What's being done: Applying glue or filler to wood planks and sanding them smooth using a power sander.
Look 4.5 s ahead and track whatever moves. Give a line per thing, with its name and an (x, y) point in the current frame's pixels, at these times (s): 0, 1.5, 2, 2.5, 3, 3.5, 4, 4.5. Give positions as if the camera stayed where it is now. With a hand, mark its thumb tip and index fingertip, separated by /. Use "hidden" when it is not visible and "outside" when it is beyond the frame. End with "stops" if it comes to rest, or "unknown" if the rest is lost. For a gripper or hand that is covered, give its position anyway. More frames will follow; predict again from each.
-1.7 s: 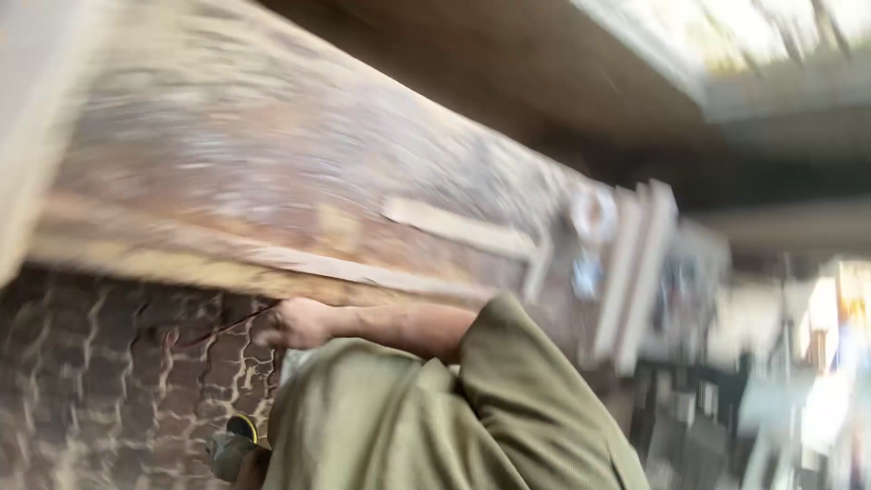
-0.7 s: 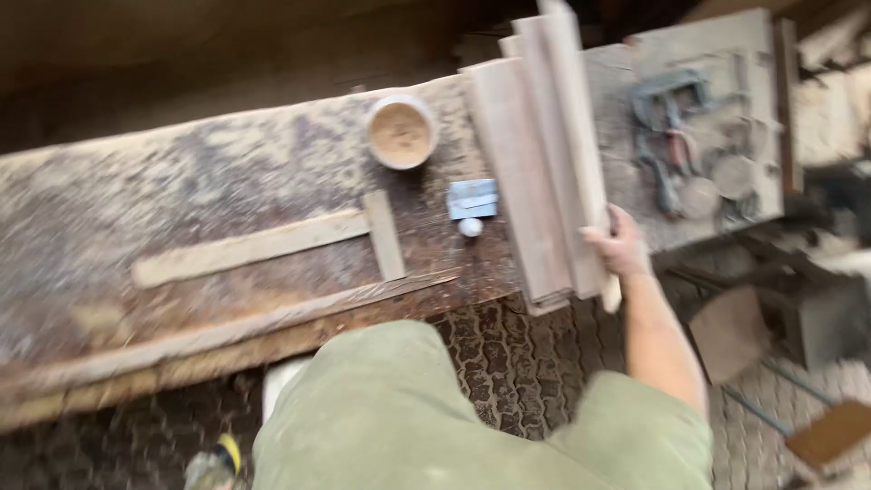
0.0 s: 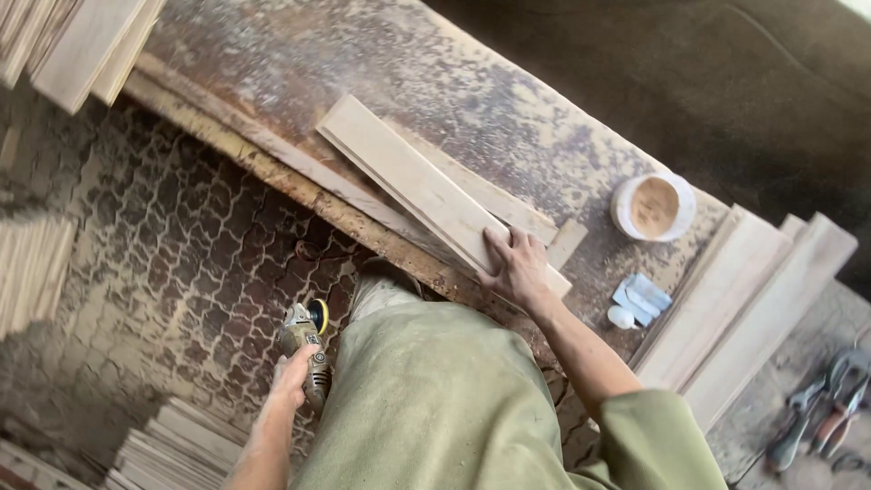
angle grinder sander with yellow disc: (306, 351) (373, 209) (511, 281) (300, 175) (513, 270) (313, 182) (490, 269) (320, 190)
pale wooden plank: (438, 195) (419, 193) stops
left hand: (314, 349)/(303, 354) (383, 235)/(352, 209) (493, 311)/(484, 278) (309, 195)/(288, 172) (496, 302)/(485, 267) (327, 208)/(290, 181) (469, 302)/(462, 267) (331, 216)/(295, 190)
right hand: (480, 272)/(484, 226) (503, 304)/(513, 285) (541, 320)/(558, 302) (529, 281)/(571, 283) (573, 293)/(579, 287) (539, 262)/(587, 252) (547, 249)/(588, 246) (541, 248)/(588, 247)

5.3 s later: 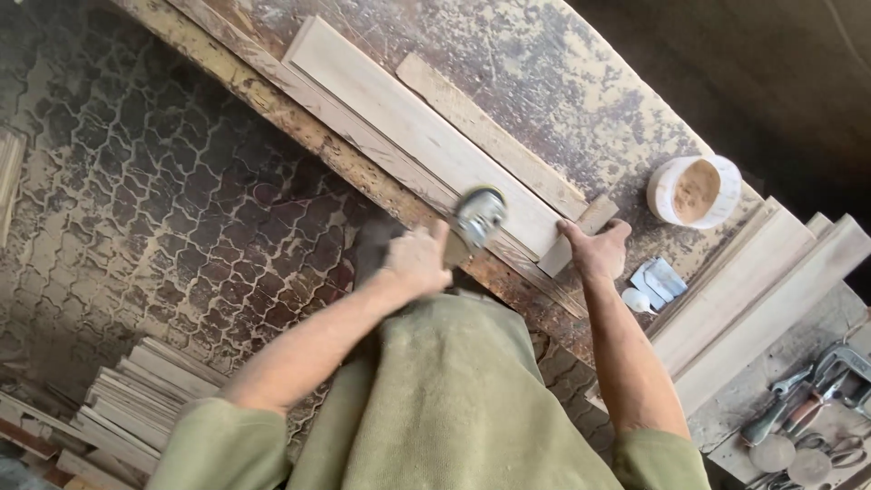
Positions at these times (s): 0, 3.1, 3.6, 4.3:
angle grinder sander with yellow disc: (465, 231) (304, 272) (315, 313) (290, 197)
pinkish-brown wooden plank: (773, 316) (777, 327) (544, 139) (448, 130)
left hand: (444, 273)/(435, 234) (321, 290)/(323, 292) (338, 313)/(312, 315) (310, 230)/(284, 204)
right hand: (558, 221)/(607, 223) (737, 380)/(707, 398) (585, 185)/(601, 197) (516, 240)/(533, 208)

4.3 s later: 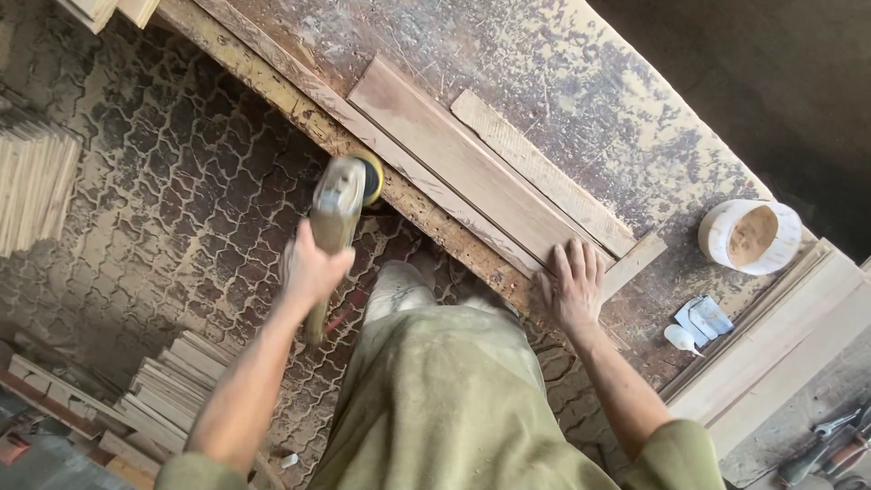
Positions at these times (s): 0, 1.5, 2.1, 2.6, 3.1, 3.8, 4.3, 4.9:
angle grinder sander with yellow disc: (333, 225) (392, 198) (275, 177) (274, 90) hidden hidden hidden hidden
small white glue bottle: (680, 338) (680, 338) (680, 338) (680, 338) (680, 338) (611, 291) (498, 228) (484, 186)
folded light-blue sandpaper: (704, 320) (704, 320) (704, 320) (704, 320) (704, 320) (704, 320) (704, 320) (688, 306)
left hand: (350, 255)/(327, 230) (413, 237)/(385, 199) (284, 196)/(300, 155) (300, 45)/(295, 50) (422, 147)/(416, 109) (598, 298)/(595, 286) (498, 225)/(493, 224) (486, 178)/(479, 182)
right hand: (537, 271)/(555, 243) (400, 320)/(414, 249) (357, 297)/(355, 257) (510, 333)/(526, 323) (678, 366)/(693, 347) (737, 277)/(732, 277) (707, 239)/(706, 241) (620, 301)/(653, 281)

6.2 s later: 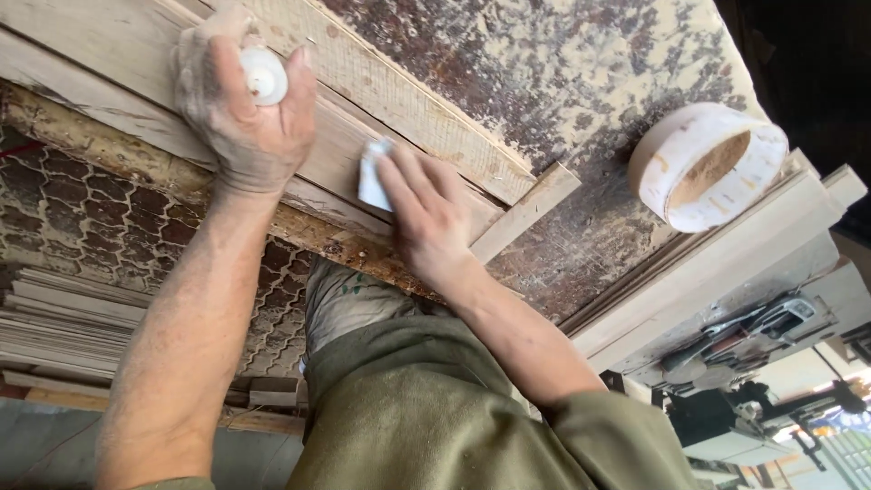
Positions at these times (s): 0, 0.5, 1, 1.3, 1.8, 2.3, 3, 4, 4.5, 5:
small white glue bottle: (261, 78) (254, 63) (261, 102) (421, 231) (476, 233) (475, 222) (447, 213) (401, 202) (355, 166) (227, 123)
folded light-blue sandpaper: (378, 174) (392, 176) (422, 208) (481, 268) (483, 260) (480, 258) (480, 259) (480, 260) (490, 254) (490, 254)
left hand: (290, 37)/(228, 27) (275, 19)/(252, 6) (284, 43)/(258, 32) (413, 231)/(377, 217) (434, 244)/(417, 246) (436, 239)/(409, 239) (419, 229)/(384, 228) (381, 213)/(347, 215) (338, 153)/(319, 170) (257, 79)/(234, 77)
right hand: (394, 193)/(389, 162) (404, 195)/(399, 160) (428, 220)/(423, 190) (485, 275)/(480, 259) (492, 272)/(483, 257) (490, 270)/(481, 255) (487, 273)/(480, 257) (485, 273)/(479, 255) (590, 252)/(598, 264) (675, 174)/(670, 192)

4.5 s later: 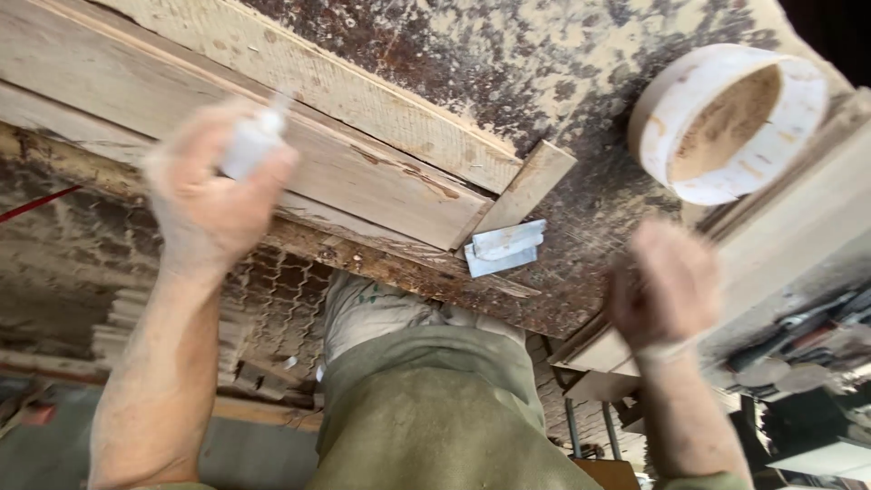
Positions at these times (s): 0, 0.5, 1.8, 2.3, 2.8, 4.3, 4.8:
small white glue bottle: (250, 144) (163, 98) (143, 103) (159, 93) (144, 95) (174, 111) (180, 100)
folded light-blue sandpaper: (504, 248) (504, 248) (490, 300) (383, 197) (385, 206) (409, 238) (369, 202)
left hand: (280, 140)/(266, 161) (186, 69)/(165, 70) (181, 74)/(105, 83) (195, 77)/(116, 95) (180, 72)/(115, 84) (205, 94)/(144, 101) (216, 86)/(150, 98)
right hand: (609, 239)/(621, 253) (720, 126)/(715, 151) (485, 284)/(488, 271) (393, 219)/(386, 188) (394, 213)/(380, 182) (425, 246)/(421, 219) (383, 207)/(380, 178)

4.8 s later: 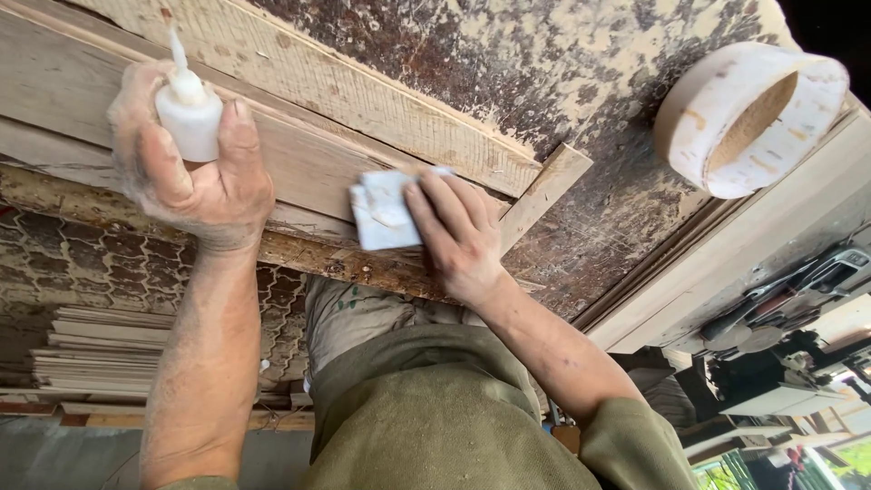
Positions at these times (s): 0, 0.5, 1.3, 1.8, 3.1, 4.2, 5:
small white glue bottle: (189, 118) (201, 121) (321, 207) (409, 236) (358, 232) outside outside
folded light-blue sandpaper: (391, 208) (329, 186) (496, 238) (547, 233) (551, 232) (491, 267) (403, 210)
left hand: (221, 94)/(166, 125) (223, 110)/(176, 110) (346, 203)/(328, 185) (424, 244)/(396, 252) (372, 236)/(351, 238) outside outside
right hand: (409, 214)/(405, 183) (380, 207)/(364, 177) (523, 242)/(513, 228) (561, 236)/(559, 220) (560, 234)/(562, 220) (486, 248)/(499, 236) (409, 224)/(410, 189)

